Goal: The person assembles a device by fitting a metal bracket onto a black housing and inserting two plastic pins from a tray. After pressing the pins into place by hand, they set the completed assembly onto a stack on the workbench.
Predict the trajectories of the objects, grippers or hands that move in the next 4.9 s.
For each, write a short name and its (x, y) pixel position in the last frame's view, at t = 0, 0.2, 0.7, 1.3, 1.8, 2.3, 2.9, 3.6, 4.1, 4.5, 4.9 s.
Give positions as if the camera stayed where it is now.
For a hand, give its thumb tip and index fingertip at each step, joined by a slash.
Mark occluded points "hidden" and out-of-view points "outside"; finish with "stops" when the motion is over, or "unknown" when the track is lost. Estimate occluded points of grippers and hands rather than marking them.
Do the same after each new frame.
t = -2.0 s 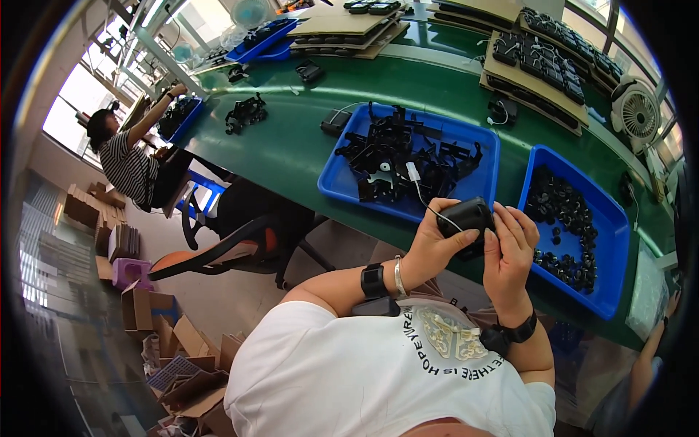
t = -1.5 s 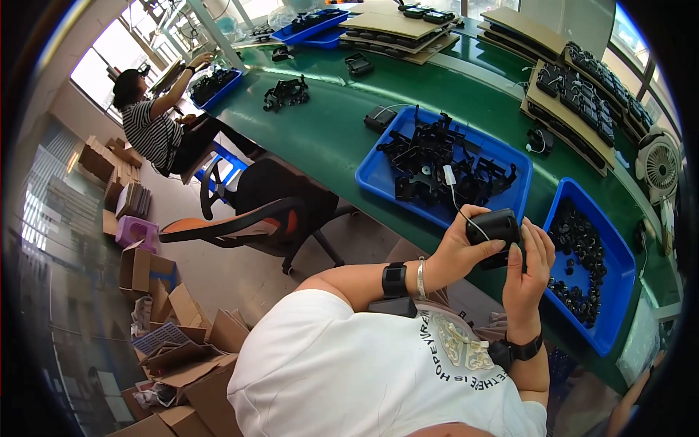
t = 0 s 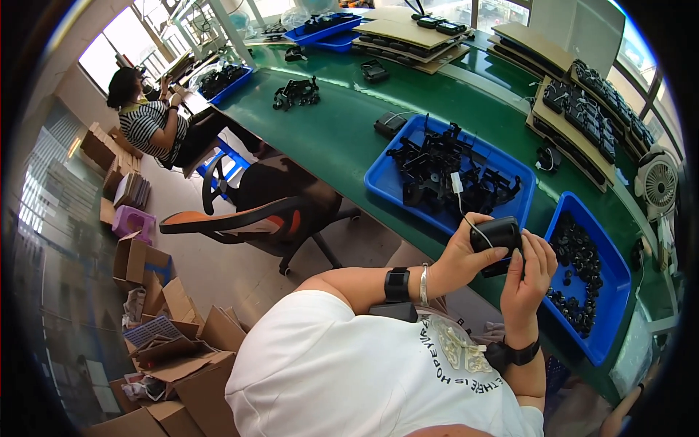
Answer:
black housing with bracket and white cable: (496, 238) (499, 242) (495, 237) (494, 236) (495, 239) (496, 239) (497, 238) (493, 279) (482, 278) (476, 280) (474, 279)
left hand: (504, 254)/(495, 223) (505, 257)/(497, 226) (502, 252)/(493, 223) (499, 248)/(490, 221) (499, 248)/(491, 222) (501, 249)/(491, 222) (501, 249)/(492, 218) (493, 295)/(503, 261) (484, 275)/(490, 257) (476, 277)/(483, 261) (472, 276)/(484, 263)
right hand: (520, 254)/(528, 239) (523, 257)/(530, 242) (522, 254)/(529, 237) (518, 253)/(523, 239) (517, 255)/(523, 240) (517, 258)/(524, 241) (510, 265)/(525, 240) (521, 272)/(527, 251) (556, 264)/(557, 255) (549, 268)/(554, 264) (549, 272)/(553, 268)

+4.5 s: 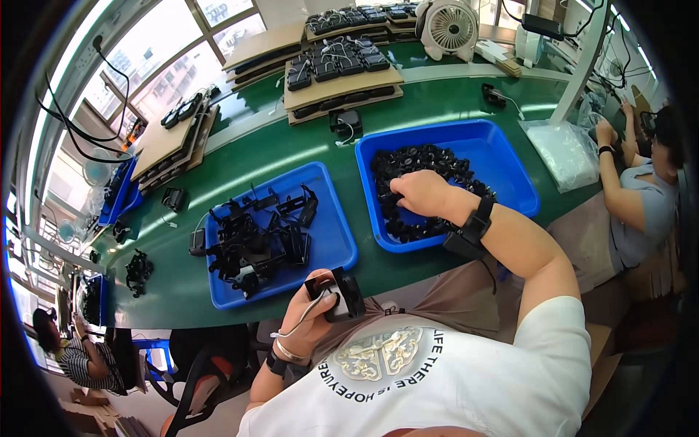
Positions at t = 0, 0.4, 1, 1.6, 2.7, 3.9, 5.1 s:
black housing with bracket and white cable: (339, 295) (337, 297) (330, 298) (330, 273) stops
black round-headed pin: hidden hidden (401, 201) (372, 261) hidden (355, 266) (357, 261)
left hand: (332, 297)/(331, 275) (329, 299)/(335, 275) (317, 300)/(328, 275) (305, 264)/(321, 251) (347, 284)/(323, 258) (340, 278)/(320, 256) (339, 277)/(318, 254)
right hand: (402, 204)/(404, 197) (407, 206)/(408, 198) (407, 214)/(401, 200) (379, 267)/(371, 254) (357, 272)/(370, 267) (359, 268)/(364, 260) (353, 258)/(366, 261)

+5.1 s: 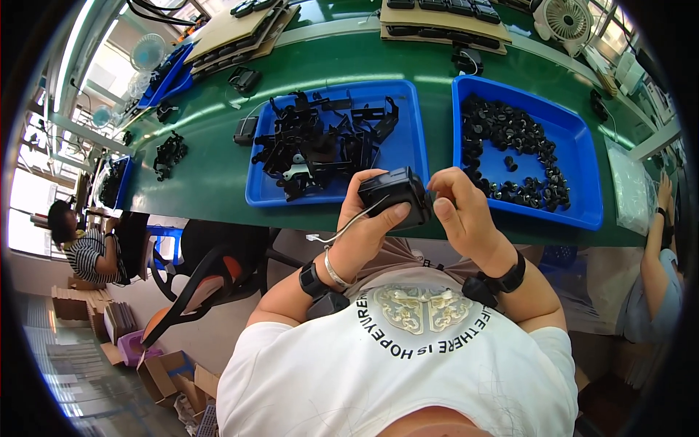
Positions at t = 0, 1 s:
black housing with bracket and white cable: (394, 197) (401, 178)
left hand: (406, 206)/(389, 173) (408, 190)/(394, 169)
right hand: (430, 191)/(439, 200) (438, 212)/(438, 169)

